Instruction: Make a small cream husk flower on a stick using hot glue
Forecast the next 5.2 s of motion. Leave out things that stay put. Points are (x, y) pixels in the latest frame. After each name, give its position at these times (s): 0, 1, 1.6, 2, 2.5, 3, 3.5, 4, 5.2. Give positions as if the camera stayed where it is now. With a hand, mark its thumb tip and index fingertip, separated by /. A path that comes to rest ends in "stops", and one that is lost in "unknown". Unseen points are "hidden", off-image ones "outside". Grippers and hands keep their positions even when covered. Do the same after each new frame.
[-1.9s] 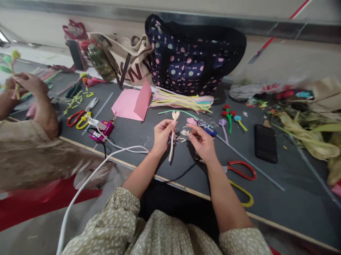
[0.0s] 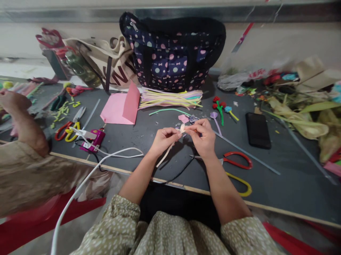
cream husk flower on a stick: (178, 135) (178, 132) (183, 130) (184, 131) (178, 133) (173, 134) (176, 133) (171, 132) (174, 137)
left hand: (182, 135)/(181, 137) (180, 133)/(179, 133) (183, 136)/(183, 136) (184, 137)/(183, 137) (180, 136)/(177, 134) (176, 135)/(172, 134) (173, 137)/(169, 121) (173, 136)/(168, 122) (175, 139)/(170, 125)
right hand: (187, 129)/(185, 128) (188, 131)/(187, 127) (191, 129)/(188, 130) (191, 129)/(188, 131) (183, 133)/(184, 128) (173, 140)/(176, 138) (175, 139)/(177, 141) (175, 140)/(175, 142) (176, 139)/(177, 136)

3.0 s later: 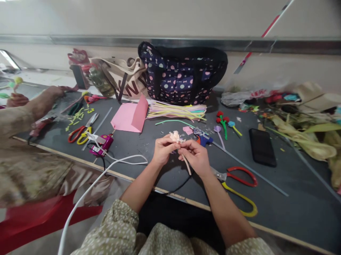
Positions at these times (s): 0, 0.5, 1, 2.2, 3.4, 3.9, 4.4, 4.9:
cream husk flower on a stick: (178, 145) (181, 143) (176, 142) (179, 147) (184, 150) (184, 148) (189, 145) (184, 146)
left hand: (181, 146)/(177, 144) (178, 147)/(175, 131) (178, 146)/(174, 133) (180, 149)/(176, 135) (187, 148)/(188, 148) (187, 149)/(186, 147) (190, 154)/(187, 149) (188, 147)/(184, 148)
right hand: (178, 150)/(180, 149) (179, 149)/(181, 151) (180, 150)/(179, 152) (181, 150)/(181, 146) (190, 145)/(188, 143) (196, 146)/(195, 143) (190, 147)/(189, 138) (193, 142)/(193, 135)

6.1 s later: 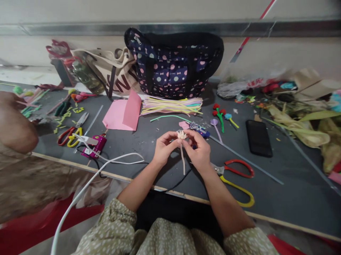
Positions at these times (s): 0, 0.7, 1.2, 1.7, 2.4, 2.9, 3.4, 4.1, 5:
cream husk flower on a stick: (181, 143) (181, 143) (182, 142) (180, 144) (181, 145) (163, 135) (165, 134) (166, 134) (168, 134)
blue hot glue gun: (203, 132) (203, 132) (203, 132) (203, 132) (203, 132) (203, 132) (203, 132) (202, 139) (209, 144)
left hand: (181, 141)/(179, 137) (180, 140)/(181, 137) (183, 142)/(183, 141) (183, 142)/(183, 143) (184, 142)/(186, 142) (164, 130)/(165, 132) (166, 130)/(168, 130) stops
right hand: (183, 141)/(183, 132) (184, 141)/(183, 137) (184, 140)/(185, 137) (189, 136)/(187, 130) (189, 136)/(186, 132) (194, 133)/(191, 133) (206, 133)/(210, 142) (200, 135)/(202, 140) (200, 136)/(200, 130)

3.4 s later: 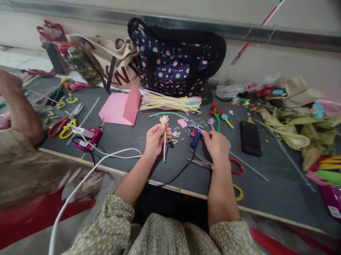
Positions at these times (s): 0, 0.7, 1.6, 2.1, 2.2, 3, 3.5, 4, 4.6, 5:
blue hot glue gun: (196, 136) (202, 134) (215, 130) (190, 140) stops
right hand: (203, 131)/(206, 140) (197, 133)/(199, 137) (199, 133)/(199, 128) (181, 143)/(181, 142) stops

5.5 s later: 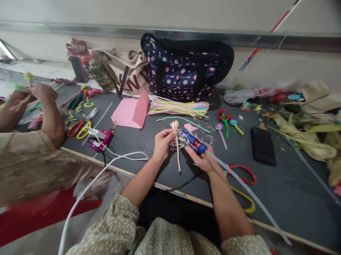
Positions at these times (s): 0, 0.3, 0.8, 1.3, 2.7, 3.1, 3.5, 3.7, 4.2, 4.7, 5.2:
cream husk flower on a stick: (176, 135) (176, 134) (175, 134) (171, 133) (173, 135) (174, 135) (178, 139) (181, 141) (183, 144) stops
blue hot glue gun: (194, 143) (194, 143) (199, 140) (205, 136) stops
small cream husk petal: hidden hidden hidden hidden (182, 138) (189, 133) (193, 131) (191, 134) (190, 136) hidden hidden
left hand: (178, 132)/(176, 132) (177, 132)/(176, 132) (176, 131)/(175, 130) (172, 129)/(171, 130) (175, 130)/(175, 131) (176, 131)/(176, 132) (182, 134)/(182, 136) (186, 137)/(184, 139) (188, 142)/(187, 143) stops
right hand: (187, 148)/(188, 146) (187, 148)/(188, 147) (189, 145)/(190, 146) (198, 135)/(198, 137) (188, 138)/(184, 138) (191, 134)/(189, 134) (196, 130)/(197, 129) (195, 132)/(194, 133) (196, 134)/(192, 135) (195, 136)/(191, 136) (195, 136)/(190, 137)

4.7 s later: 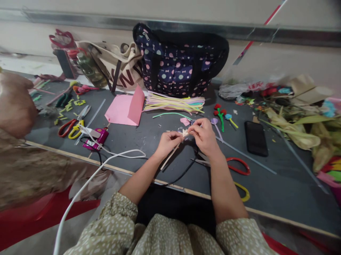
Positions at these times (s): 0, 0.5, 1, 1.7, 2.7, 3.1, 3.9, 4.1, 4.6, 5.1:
cream husk flower on a stick: (180, 140) (180, 140) (180, 141) (178, 133) (176, 137) (170, 138) (175, 139) stops
left hand: (185, 138)/(184, 139) (185, 138)/(184, 139) (185, 138)/(184, 139) (179, 135)/(179, 132) (178, 141)/(177, 132) (176, 141)/(174, 136) (181, 138)/(177, 140) (182, 141)/(179, 140) (179, 143)/(176, 142) (180, 143)/(177, 143)
right hand: (192, 131)/(187, 132) (192, 131)/(187, 133) (191, 131)/(187, 133) (181, 136)/(180, 135) (181, 138)/(177, 138) (176, 138)/(171, 137) (183, 137)/(180, 135) (185, 137)/(182, 137) (187, 140)/(187, 134) (177, 152)/(174, 153)

